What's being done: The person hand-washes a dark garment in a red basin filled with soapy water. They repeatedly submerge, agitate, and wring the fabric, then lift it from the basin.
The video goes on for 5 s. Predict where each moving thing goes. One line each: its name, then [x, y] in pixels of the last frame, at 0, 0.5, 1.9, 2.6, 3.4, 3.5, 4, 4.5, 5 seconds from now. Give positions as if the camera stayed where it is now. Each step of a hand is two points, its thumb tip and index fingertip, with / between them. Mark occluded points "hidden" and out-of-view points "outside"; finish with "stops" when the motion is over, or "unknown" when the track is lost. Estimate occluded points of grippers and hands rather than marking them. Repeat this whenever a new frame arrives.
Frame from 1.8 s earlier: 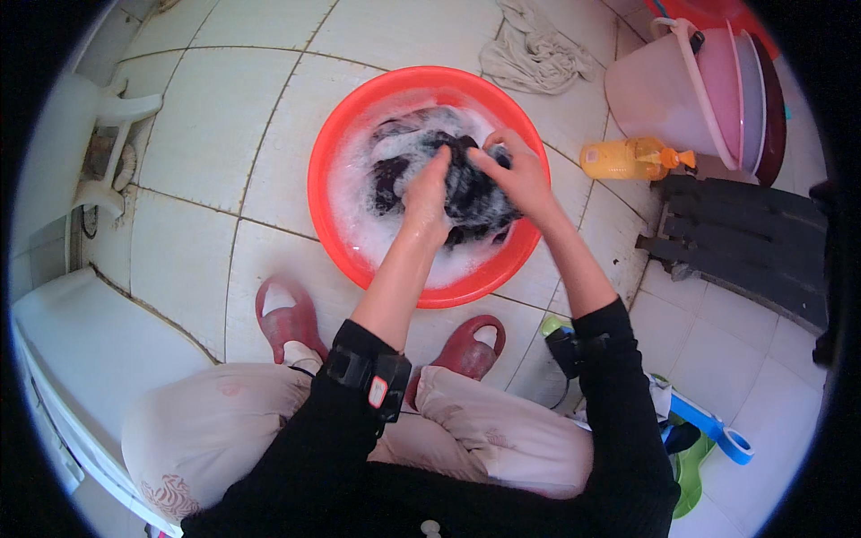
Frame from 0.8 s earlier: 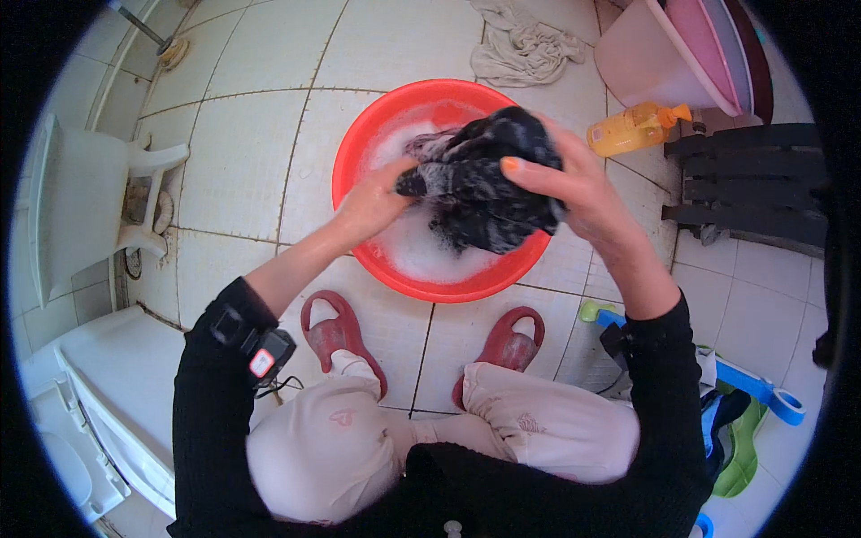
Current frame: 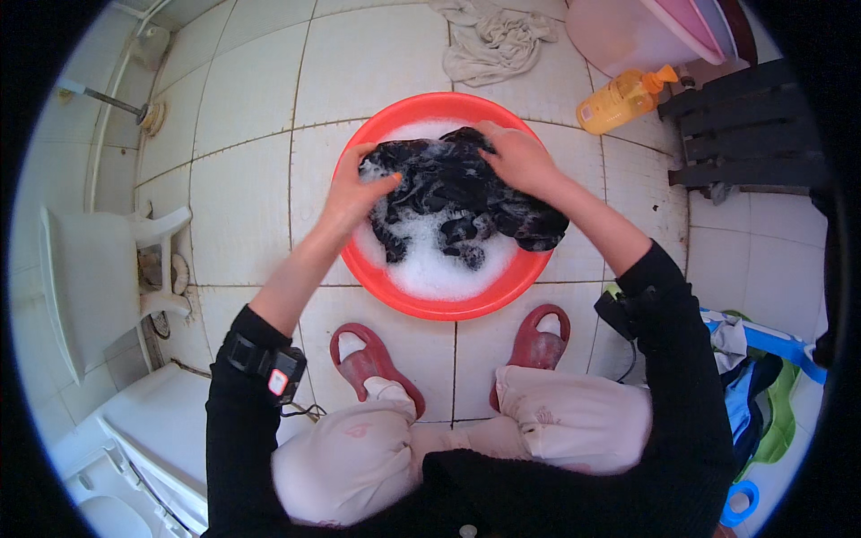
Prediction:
dark wet garment: [455, 188] [456, 213] [454, 228] [443, 210] [449, 223] [443, 227] [428, 209] [455, 208] [438, 226]
left hand: [398, 175]/[380, 151] [417, 181]/[411, 164] [425, 176]/[417, 155] [407, 164]/[420, 168] [410, 169]/[426, 171] [406, 163]/[424, 170] [396, 164]/[410, 168] [406, 155]/[423, 155] [403, 162]/[421, 171]
right hand: [476, 157]/[471, 130] [437, 172]/[429, 166] [452, 186]/[450, 183] [428, 150]/[441, 154] [409, 160]/[419, 163] [406, 174]/[417, 175] [439, 183]/[433, 162] [405, 197]/[412, 181] [407, 169]/[415, 171]

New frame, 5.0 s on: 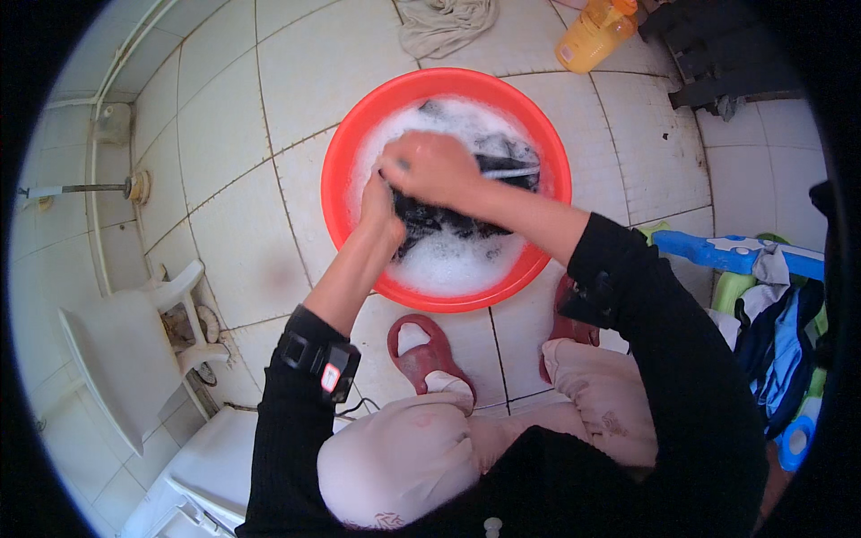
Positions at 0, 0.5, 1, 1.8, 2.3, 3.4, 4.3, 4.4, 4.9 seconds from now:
dark wet garment: [444, 211] [447, 200] [447, 206] [448, 202] [443, 205] [454, 203] [454, 167] [463, 165] [454, 185]
left hand: [390, 156]/[411, 160] [383, 163]/[390, 161] [404, 161]/[424, 163] [389, 160]/[397, 158] [399, 164]/[421, 162] [400, 138]/[420, 142] [376, 124]/[400, 116] [381, 149]/[398, 139] [399, 196]/[385, 173]
right hand: [393, 163]/[403, 162] [427, 170]/[416, 147] [400, 154]/[411, 153] [425, 177]/[420, 158] [395, 157]/[406, 151] [403, 164]/[407, 145] [456, 139]/[433, 138] [474, 107]/[442, 127] [480, 143]/[446, 113]

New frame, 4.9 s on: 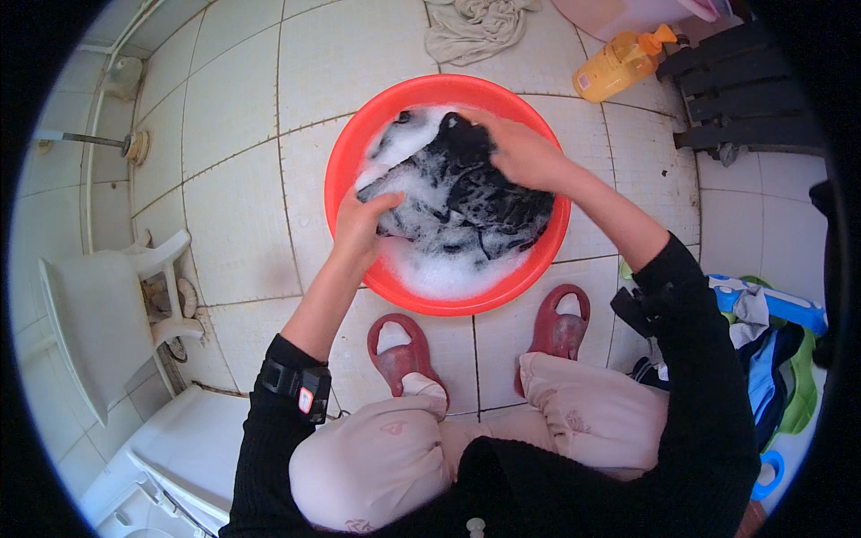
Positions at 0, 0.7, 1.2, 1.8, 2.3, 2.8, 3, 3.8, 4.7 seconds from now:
dark wet garment: [457, 191] [460, 207] [436, 198] [456, 213] [484, 204] [520, 162] [521, 161] [467, 213] [437, 207]
left hand: [402, 194]/[390, 169] [393, 153]/[415, 151] [391, 161]/[398, 162] [400, 142]/[419, 141] [498, 145]/[483, 132] [481, 212]/[471, 141] [453, 234]/[449, 197] [426, 188]/[424, 184] [401, 162]/[399, 156]
right hand: [489, 154]/[461, 120] [406, 187]/[412, 168] [453, 179]/[432, 158] [411, 156]/[420, 143] [480, 195]/[456, 121] [551, 164]/[520, 122] [582, 124]/[555, 102] [448, 179]/[452, 172] [449, 168]/[421, 145]

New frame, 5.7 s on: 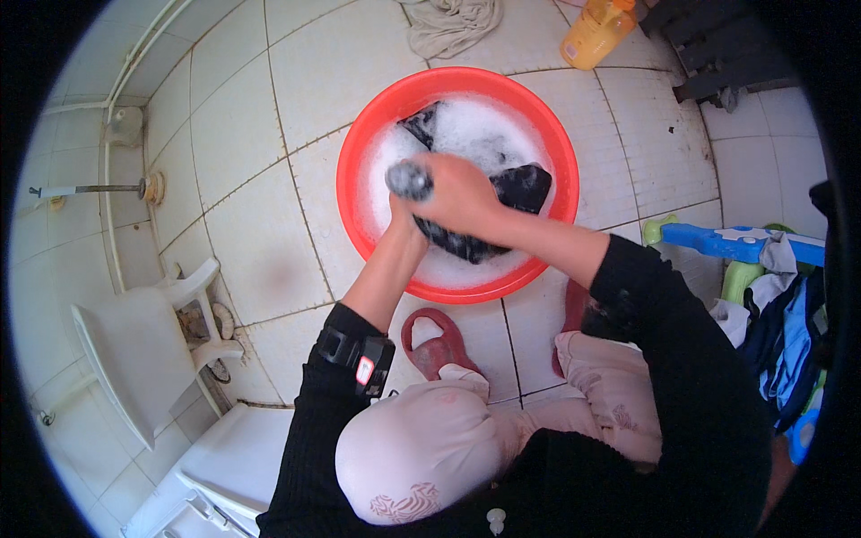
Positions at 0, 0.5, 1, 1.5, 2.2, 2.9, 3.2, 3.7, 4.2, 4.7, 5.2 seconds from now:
dark wet garment: [460, 222] [457, 205] [464, 213] [464, 188] [459, 204] [455, 207] [461, 209] [448, 194] [462, 202] [448, 200] [466, 212]
left hand: [407, 159]/[436, 159] [415, 165]/[418, 159] [403, 157]/[417, 147] [411, 163]/[427, 160] [386, 149]/[409, 143] [401, 164]/[404, 164] [393, 149]/[411, 140] [396, 160]/[412, 153] [395, 139]/[417, 134] [393, 159]/[410, 156] [399, 144]/[418, 137]
right hand: [412, 192]/[414, 158] [459, 168]/[446, 155] [396, 179]/[411, 151] [419, 134]/[427, 110] [403, 205]/[408, 172] [446, 176]/[439, 157] [406, 203]/[414, 171] [447, 163]/[429, 141] [405, 208]/[408, 174] [448, 164]/[428, 147] [399, 206]/[404, 175]

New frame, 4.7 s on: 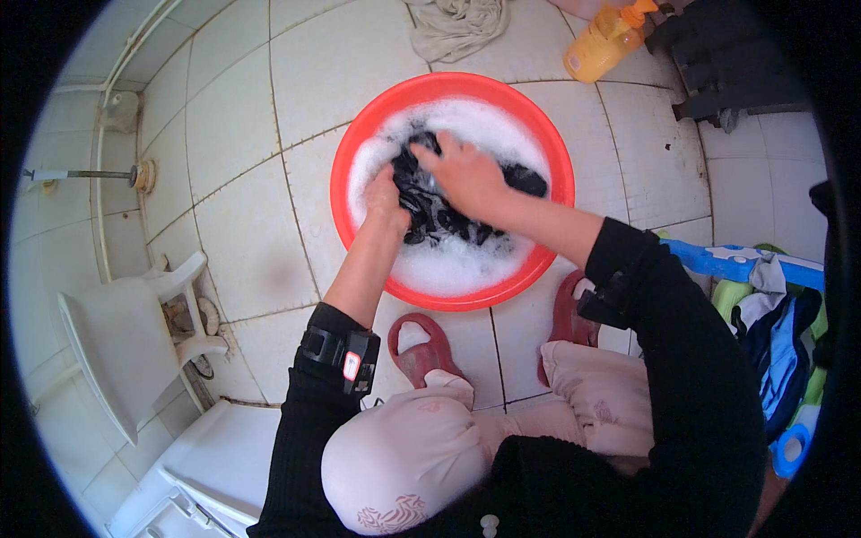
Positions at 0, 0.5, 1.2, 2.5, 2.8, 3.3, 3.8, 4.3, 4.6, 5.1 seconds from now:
dark wet garment: [441, 206] [459, 219] [448, 202] [458, 218] [440, 204] [457, 218] [439, 207] [456, 219] [450, 201] [449, 222]
left hand: [388, 161]/[405, 159] [395, 147]/[415, 140] [382, 165]/[395, 160] [397, 154]/[420, 153] [389, 163]/[410, 159] [393, 149]/[410, 141] [385, 167]/[398, 164] [396, 143]/[418, 137] [398, 168]/[417, 165] [388, 157]/[402, 148]
right hand: [443, 169]/[425, 151] [393, 210]/[399, 179] [427, 165]/[429, 157] [390, 183]/[402, 162] [451, 181]/[427, 157] [390, 201]/[394, 180] [448, 189]/[424, 170] [394, 201]/[399, 170] [437, 158]/[430, 137] [398, 196]/[399, 163]

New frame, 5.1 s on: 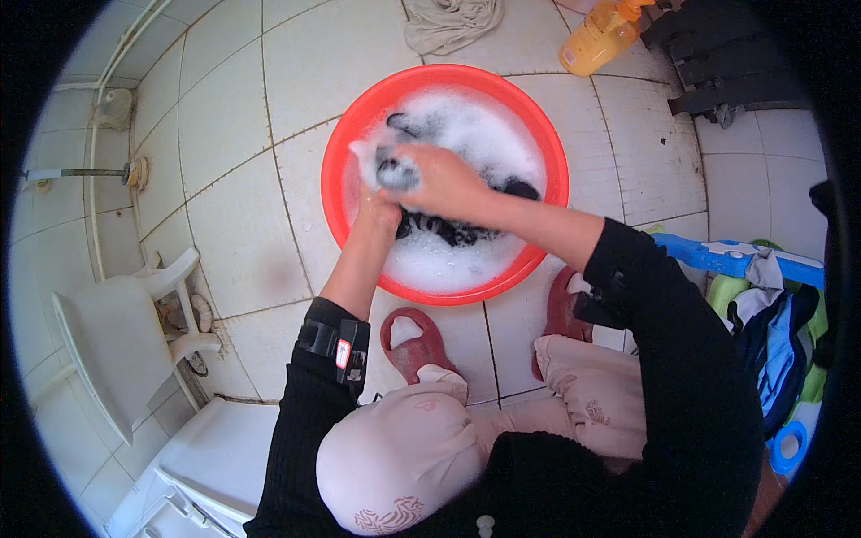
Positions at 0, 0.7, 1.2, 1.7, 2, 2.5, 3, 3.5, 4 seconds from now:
dark wet garment: [441, 215] [438, 203] [445, 200] [444, 192] [462, 203] [429, 183] [421, 200] [430, 201] [421, 202]
left hand: [379, 151]/[394, 141] [373, 168]/[386, 163] [403, 157]/[422, 153] [430, 185]/[421, 148] [440, 213]/[429, 190] [369, 185]/[371, 167] [401, 162]/[396, 158] [379, 149]/[404, 142] [379, 160]/[384, 166]
right hand: [389, 189]/[391, 156] [434, 170]/[418, 153] [381, 156]/[396, 137] [413, 176]/[391, 119] [438, 121]/[439, 173] [486, 103]/[459, 127] [438, 160]/[425, 141] [401, 187]/[400, 164] [429, 164]/[419, 147]

